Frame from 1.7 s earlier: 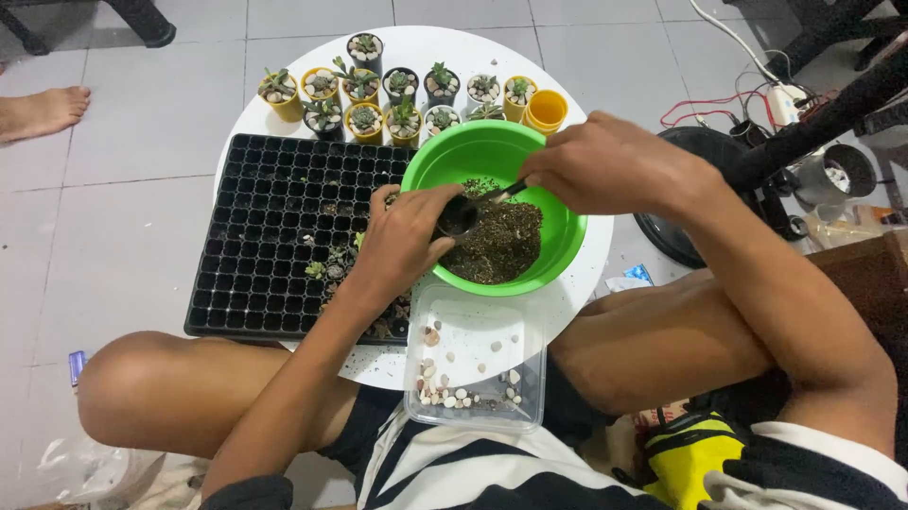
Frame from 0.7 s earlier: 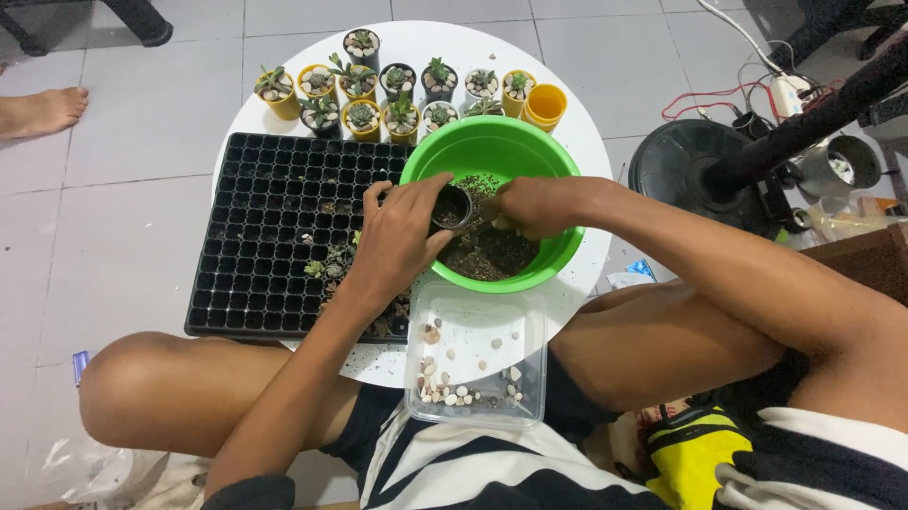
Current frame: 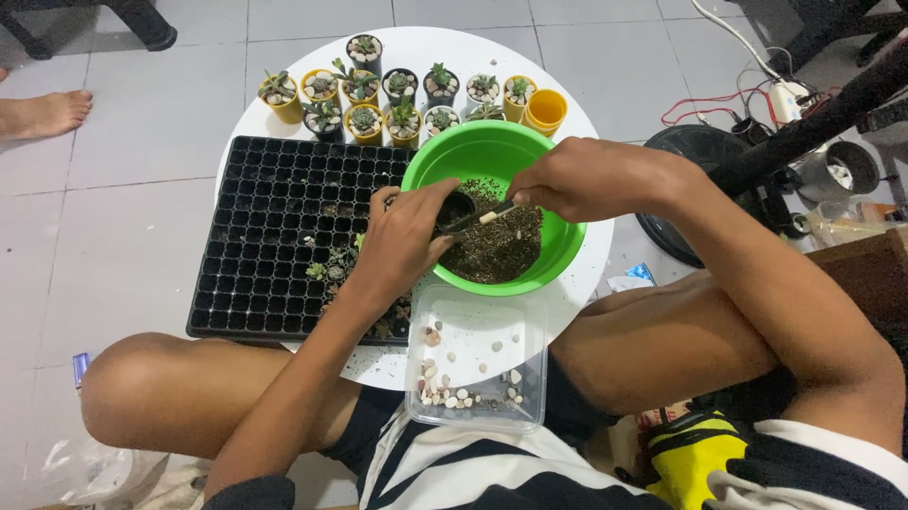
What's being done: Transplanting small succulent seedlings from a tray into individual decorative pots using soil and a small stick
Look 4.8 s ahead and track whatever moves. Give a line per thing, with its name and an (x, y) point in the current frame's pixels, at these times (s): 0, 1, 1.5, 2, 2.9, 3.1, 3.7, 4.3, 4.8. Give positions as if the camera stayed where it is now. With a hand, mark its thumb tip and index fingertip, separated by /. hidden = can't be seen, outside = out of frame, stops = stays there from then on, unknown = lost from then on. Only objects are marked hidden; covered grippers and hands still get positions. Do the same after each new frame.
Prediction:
mini trowel with wooden handle: (492, 214) (499, 220) (515, 212) (527, 181) (498, 229) (502, 218) (531, 178) (489, 207) (519, 223)
right hand: (528, 200)/(530, 211) (506, 224)/(498, 224) (531, 202)/(521, 207) (561, 168)/(551, 170) (510, 233)/(518, 232) (513, 221)/(514, 221) (573, 165)/(550, 164) (516, 205)/(498, 201) (533, 216)/(522, 219)

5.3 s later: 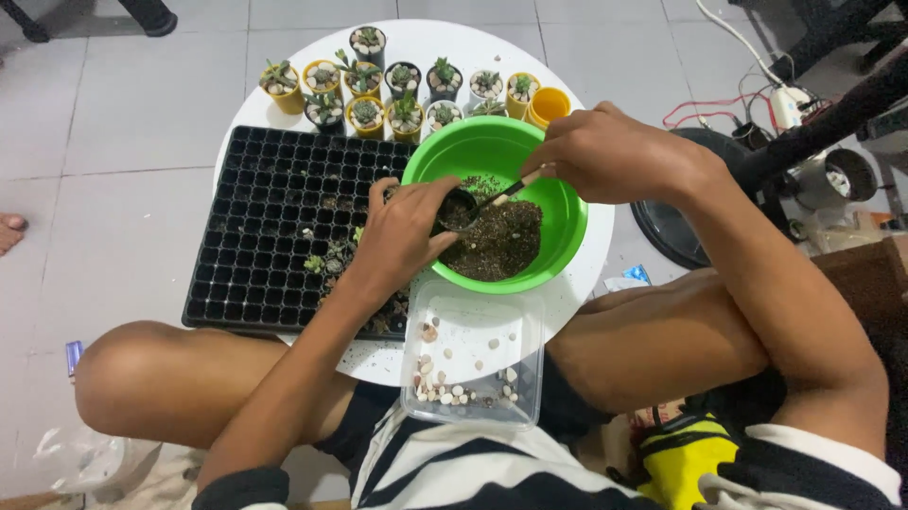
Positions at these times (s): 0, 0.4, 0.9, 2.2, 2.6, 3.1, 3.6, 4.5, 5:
mini trowel with wooden handle: (514, 188) (548, 204) (505, 223) (504, 203) (507, 223) (496, 220) (553, 191) (518, 215) (489, 221)
right hand: (549, 175)/(534, 178) (576, 184)/(558, 190) (513, 232)/(520, 226) (527, 200)/(512, 201) (520, 226)/(506, 227) (537, 204)/(524, 203) (573, 182)/(564, 181) (532, 213)/(538, 216) (507, 216)/(523, 209)

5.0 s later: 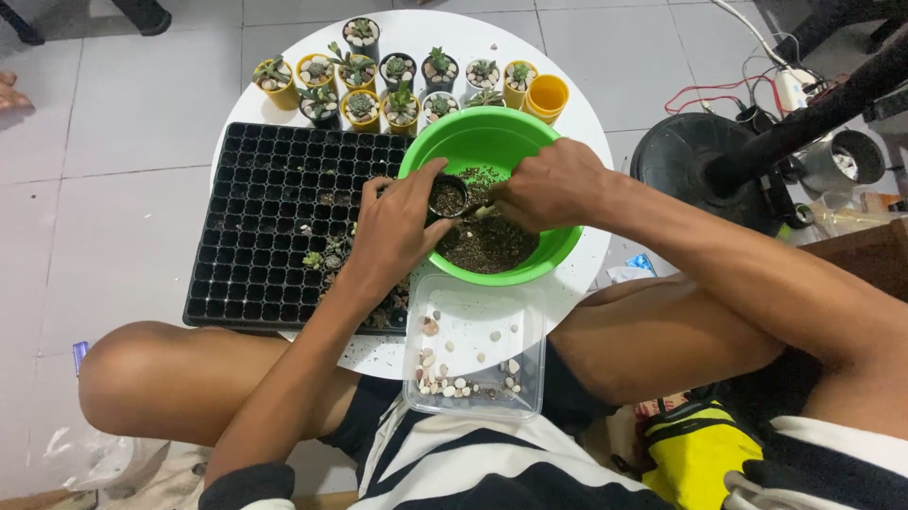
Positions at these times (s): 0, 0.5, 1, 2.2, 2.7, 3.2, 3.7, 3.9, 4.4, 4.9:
mini trowel with wooden handle: (485, 211) (521, 188) (488, 210) (539, 177) (521, 203) (523, 206) (516, 212) (486, 163) stops
left hand: (443, 221)/(443, 160) (444, 221)/(446, 161) (441, 220)/(443, 161) (446, 221)/(451, 189) (456, 215)/(443, 200) (462, 213)/(445, 196) (460, 206)/(442, 192) (453, 202)/(437, 189) (445, 207)/(442, 157) (458, 224)/(448, 171)
right hand: (504, 206)/(520, 199) (534, 181)/(536, 176) (490, 223)/(492, 213) (562, 172)/(557, 171) (528, 205)/(532, 195) (512, 182)/(512, 173) (513, 195)/(509, 189) (521, 239)/(525, 236) (469, 265)/(487, 242) (511, 237)/(502, 224)

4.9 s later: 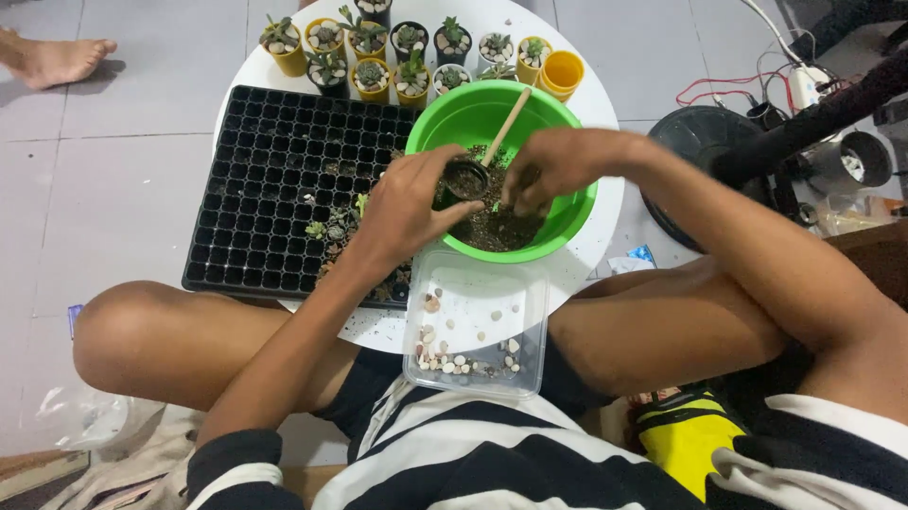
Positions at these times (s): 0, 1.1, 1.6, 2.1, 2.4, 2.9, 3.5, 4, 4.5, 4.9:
left hand: (468, 203)/(461, 147) (478, 214)/(471, 154) (479, 213)/(476, 175) (480, 209)/(466, 195) (476, 214)/(465, 188) (474, 218)/(467, 171) (477, 210)/(470, 192) (477, 214)/(467, 178) (471, 218)/(466, 180) (474, 216)/(467, 191)
right hand: (522, 218)/(513, 205) (496, 162)/(470, 167) (527, 181)/(518, 178) (521, 240)/(515, 225) (527, 190)/(513, 188) (503, 162)/(479, 170) (500, 242)/(514, 225) (528, 178)/(517, 172) (496, 176)/(475, 174) (511, 172)/(495, 175)

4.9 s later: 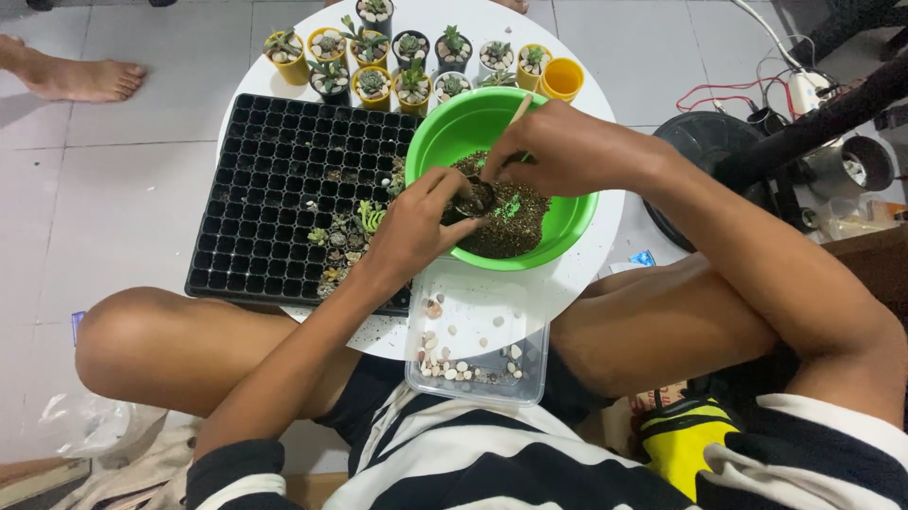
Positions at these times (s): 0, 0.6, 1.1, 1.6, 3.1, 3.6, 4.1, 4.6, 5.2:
small black pot: (472, 198) (468, 197) (467, 197) (468, 200) (457, 180) (447, 172) (449, 170) (445, 166) (477, 185)
left hand: (472, 222)/(464, 197) (476, 221)/(465, 200) (476, 223)/(463, 201) (476, 228)/(461, 205) (452, 209)/(455, 142) (451, 205)/(439, 137) (452, 208)/(442, 131) (449, 200)/(437, 129) (467, 214)/(464, 188)
right hand: (507, 178)/(492, 181) (503, 213)/(490, 197) (490, 224)/(487, 201) (487, 225)/(489, 204) (479, 227)/(453, 226) (397, 277)/(357, 264) (382, 261)/(366, 258) (411, 273)/(402, 265) (533, 174)/(528, 164)

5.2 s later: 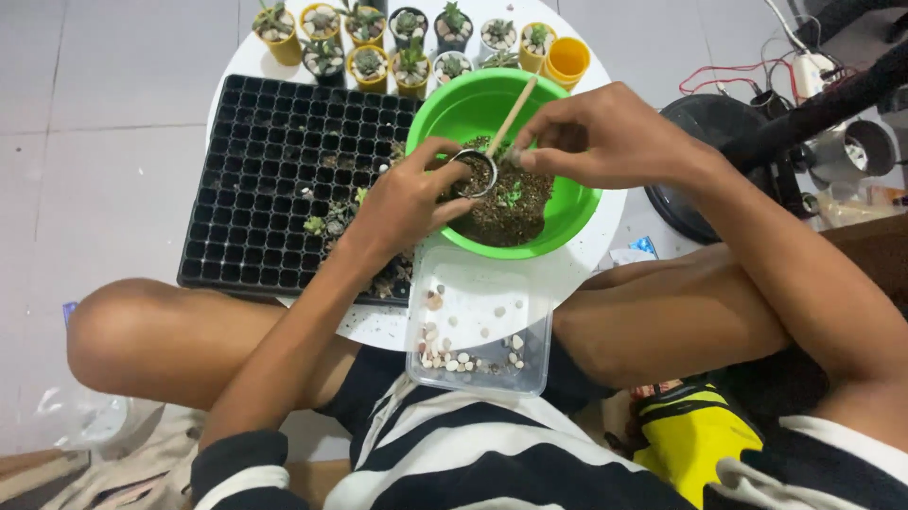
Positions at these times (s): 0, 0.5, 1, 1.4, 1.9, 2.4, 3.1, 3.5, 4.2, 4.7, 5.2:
small round succulent seedling: (512, 157) (486, 167) (482, 168) (478, 173) (471, 178) (470, 177) (473, 175) (470, 172) (479, 186) stops
right hand: (533, 164)/(528, 153) (498, 167)/(496, 154) (497, 169)/(494, 153) (493, 175)/(490, 161) (488, 181)/(484, 165) (492, 177)/(482, 161) (519, 221)/(522, 183) (492, 245)/(506, 229) (515, 171)/(505, 156) (495, 159)/(484, 141) (500, 159)/(484, 145)

